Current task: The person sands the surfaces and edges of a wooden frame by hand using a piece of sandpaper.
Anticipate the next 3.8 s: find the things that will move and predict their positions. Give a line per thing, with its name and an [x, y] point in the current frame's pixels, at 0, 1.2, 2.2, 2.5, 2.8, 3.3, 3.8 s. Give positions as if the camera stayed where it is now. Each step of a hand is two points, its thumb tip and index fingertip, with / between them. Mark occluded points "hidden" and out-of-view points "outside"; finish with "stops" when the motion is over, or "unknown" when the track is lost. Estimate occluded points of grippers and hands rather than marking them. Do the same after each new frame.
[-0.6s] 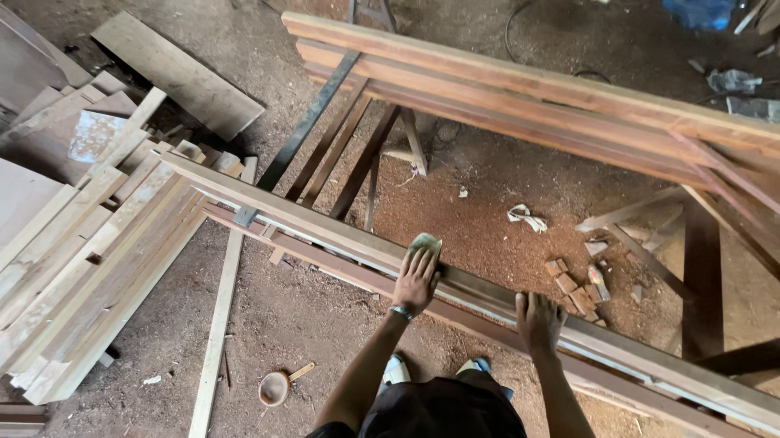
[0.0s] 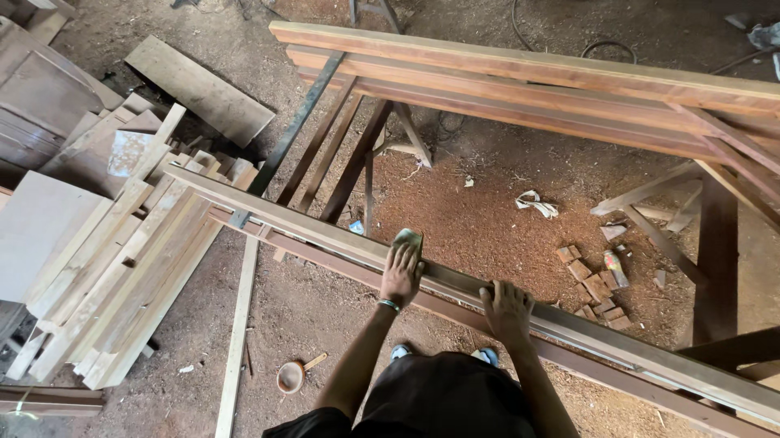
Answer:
folded piece of sandpaper: [407, 242] [433, 253] [378, 237] [384, 238] [347, 225] [327, 214] [341, 215]
left hand: [422, 263]/[416, 244] [438, 280]/[438, 256] [388, 256]/[388, 236] [377, 265]/[387, 246] [361, 228]/[363, 222] [340, 227]/[335, 211] [347, 236]/[346, 217]
right hand: [484, 292]/[495, 283] [483, 297]/[495, 278] [475, 274]/[487, 269] [425, 264]/[434, 254] [413, 263]/[427, 256] [410, 261]/[425, 252] [394, 246]/[403, 245]

